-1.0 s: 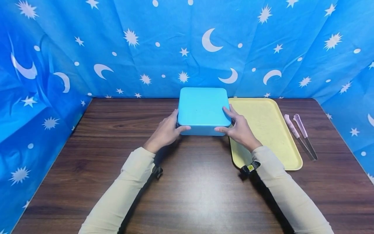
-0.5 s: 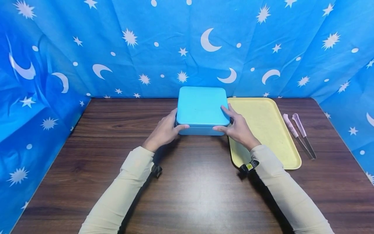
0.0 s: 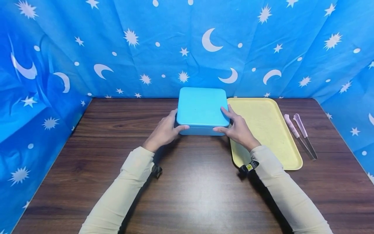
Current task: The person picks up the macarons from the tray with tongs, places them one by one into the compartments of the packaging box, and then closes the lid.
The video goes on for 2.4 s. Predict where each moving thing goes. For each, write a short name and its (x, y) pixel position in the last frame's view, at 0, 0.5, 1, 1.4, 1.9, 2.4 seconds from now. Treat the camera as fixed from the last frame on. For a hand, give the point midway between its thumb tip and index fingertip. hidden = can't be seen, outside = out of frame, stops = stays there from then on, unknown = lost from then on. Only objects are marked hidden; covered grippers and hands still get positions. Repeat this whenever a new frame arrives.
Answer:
right hand: (209, 117) (209, 117) (209, 117) (209, 117) (203, 103) (204, 101)

